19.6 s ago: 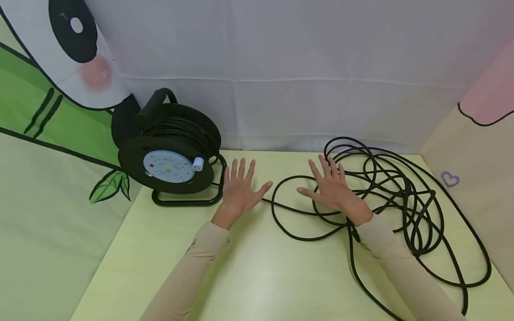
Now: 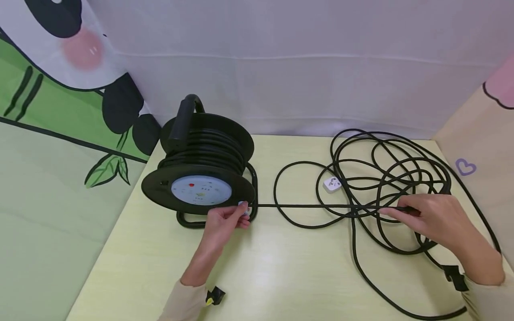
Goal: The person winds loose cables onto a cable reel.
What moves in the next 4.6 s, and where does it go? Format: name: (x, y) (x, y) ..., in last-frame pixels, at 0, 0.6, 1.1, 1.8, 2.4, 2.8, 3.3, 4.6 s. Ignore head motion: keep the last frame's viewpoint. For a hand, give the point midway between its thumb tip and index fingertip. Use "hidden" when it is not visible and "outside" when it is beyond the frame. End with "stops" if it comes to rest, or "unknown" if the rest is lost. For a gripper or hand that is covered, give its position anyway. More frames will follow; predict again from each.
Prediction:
left hand: (241, 207) (222, 214) (199, 215) (180, 212) (156, 203) (147, 194) (150, 181) (209, 185)
right hand: (388, 217) (418, 193) (445, 193) (417, 187) (402, 193) (386, 197) (372, 199) (352, 200)

